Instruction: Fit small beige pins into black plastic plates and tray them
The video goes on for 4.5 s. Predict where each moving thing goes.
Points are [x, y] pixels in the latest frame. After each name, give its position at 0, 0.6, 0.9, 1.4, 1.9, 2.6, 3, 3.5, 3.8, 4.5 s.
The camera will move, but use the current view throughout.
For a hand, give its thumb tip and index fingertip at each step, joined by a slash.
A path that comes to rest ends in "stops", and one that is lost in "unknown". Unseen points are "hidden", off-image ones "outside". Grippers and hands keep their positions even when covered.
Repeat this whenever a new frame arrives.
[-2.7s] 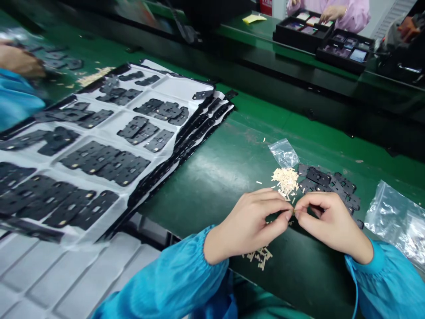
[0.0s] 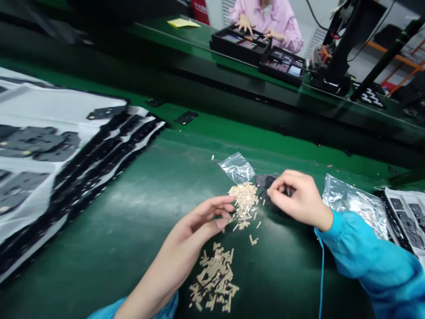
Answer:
black plastic plate: [348, 152] [320, 143] [311, 141] [249, 224] [253, 213] [242, 215] [243, 220] stops
left hand: [224, 216]/[235, 202] [234, 218]/[239, 210] [237, 218]/[241, 209] [258, 223]/[257, 209] [257, 220]/[255, 199] [249, 218]/[246, 193] [253, 221]/[245, 203] stops
right hand: [273, 190]/[270, 196] [323, 137]/[328, 136] [310, 147]/[319, 137] [279, 210]/[279, 182] [262, 221]/[266, 197] [272, 214]/[269, 218] [270, 216]/[269, 222] [270, 217]/[268, 222] [270, 217]/[268, 223] [275, 220]/[268, 222]

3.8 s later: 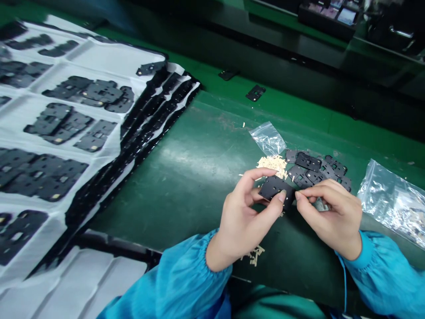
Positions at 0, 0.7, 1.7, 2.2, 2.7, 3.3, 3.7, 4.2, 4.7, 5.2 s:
black plastic plate: [277, 191] [279, 191] [283, 192] [284, 192] [289, 195] [292, 195] [301, 205] [317, 203] [312, 199] [351, 117]
left hand: [283, 193]/[276, 175] [283, 196]/[278, 176] [283, 196]/[279, 176] [281, 195]/[276, 175] [283, 199]/[278, 178] [285, 198]/[281, 175] [286, 205]/[281, 182] [290, 198]/[285, 177] [294, 195]/[288, 178] [267, 185]/[260, 159]
right hand: [300, 194]/[299, 200] [304, 198]/[297, 198] [302, 193]/[299, 199] [303, 190]/[300, 191] [296, 196]/[300, 202] [291, 203]/[297, 211] [288, 214]/[293, 210] [295, 199]/[299, 216] [292, 208]/[294, 196] [328, 143]/[329, 161]

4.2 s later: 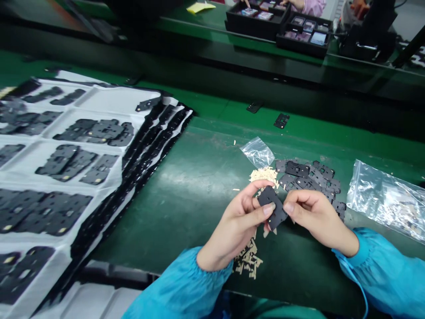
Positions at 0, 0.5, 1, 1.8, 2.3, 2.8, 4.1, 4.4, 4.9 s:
black plastic plate: [272, 206] [277, 204] [313, 130] stops
small beige pin: hidden hidden hidden [258, 231] [263, 231] [265, 221] [277, 220] [270, 219] [278, 215]
left hand: [276, 206]/[273, 187] [281, 202]/[278, 187] [257, 197]/[250, 173] [251, 238]/[253, 233] [251, 219]/[253, 219] [261, 213]/[261, 225] [272, 225]/[278, 232] [263, 221]/[268, 229] [275, 221]/[277, 221]
right hand: [280, 206]/[288, 222] [281, 215]/[283, 203] [310, 151]/[315, 166] [265, 229]/[267, 232] [269, 227]/[273, 230] [269, 230]/[268, 226] [285, 215]/[282, 226] [278, 212]/[272, 209] [280, 211]/[281, 217]

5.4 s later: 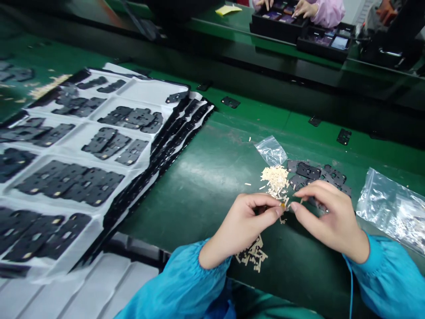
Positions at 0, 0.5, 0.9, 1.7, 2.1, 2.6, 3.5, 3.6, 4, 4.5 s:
black plastic plate: [344, 136] [344, 136] [344, 136] [344, 136] [344, 136] [382, 130] [300, 212] [292, 199] [280, 191] [273, 188]
small beige pin: [284, 206] [286, 216] [288, 217] [282, 218] hidden hidden hidden hidden hidden [291, 204]
left hand: [284, 210]/[285, 217] [282, 221]/[284, 233] [283, 223]/[285, 234] [273, 215]/[287, 191] [267, 208]/[277, 198] [264, 205]/[272, 196] [305, 215]/[298, 224] [298, 203]/[298, 197] [285, 186]/[278, 175] [272, 181]/[275, 169]
right hand: [292, 204]/[291, 201] [289, 219]/[287, 224] [293, 215]/[290, 223] [286, 220]/[284, 225] [363, 138]/[387, 129] [370, 143]/[382, 127] [302, 197]/[297, 168] [308, 186]/[307, 168] [305, 197]/[302, 196] [295, 209]/[295, 213]

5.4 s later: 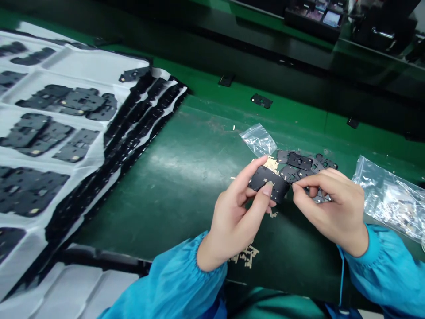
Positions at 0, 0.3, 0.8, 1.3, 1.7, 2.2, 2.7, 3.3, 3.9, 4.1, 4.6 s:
black plastic plate: [270, 184] [271, 187] [271, 189] [273, 190] [273, 191] [273, 192] [273, 192] [270, 189] [271, 200] [273, 199] [274, 192]
small beige pin: [291, 185] [289, 187] [290, 190] [291, 193] [292, 194] [291, 193] hidden hidden hidden hidden hidden
left hand: [269, 186]/[264, 156] [271, 191]/[266, 159] [271, 191]/[270, 161] [273, 194]/[275, 164] [272, 194]/[276, 165] [272, 194]/[277, 167] [270, 191]/[273, 165] [273, 186]/[272, 165] [278, 194]/[285, 178] [278, 192]/[284, 176] [277, 184]/[279, 171]
right hand: [300, 183]/[296, 194] [297, 188]/[294, 197] [298, 191]/[292, 197] [299, 194]/[293, 198] [298, 194]/[294, 199] [295, 194]/[295, 195] [285, 198]/[291, 204] [283, 207]/[283, 207] [274, 214]/[283, 220] [277, 213]/[286, 218] [267, 216]/[281, 213]

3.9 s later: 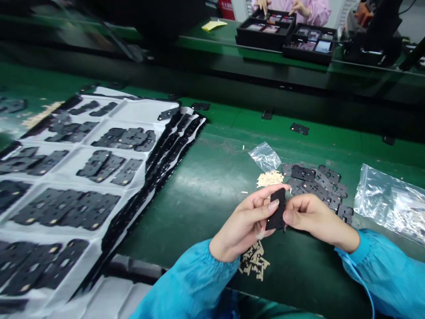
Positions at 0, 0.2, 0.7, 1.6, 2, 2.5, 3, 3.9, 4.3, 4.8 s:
small beige pin: hidden hidden hidden [258, 234] [265, 235] [267, 222] [272, 214] [279, 216] [279, 217] [279, 210]
left hand: [282, 204]/[289, 189] [283, 202]/[289, 187] [282, 195]/[284, 183] [257, 238]/[256, 231] [261, 242]/[263, 232] [260, 224]/[266, 229] [263, 222]/[269, 217] [264, 213]/[264, 219] [271, 218]/[278, 224] [274, 212]/[280, 215]
right hand: [279, 222]/[290, 229] [281, 221]/[292, 226] [275, 225]/[288, 223] [264, 233]/[263, 231] [273, 236]/[274, 240] [268, 232]/[268, 235] [276, 220]/[275, 226] [288, 221]/[282, 229] [281, 223]/[281, 225] [286, 213]/[285, 226]

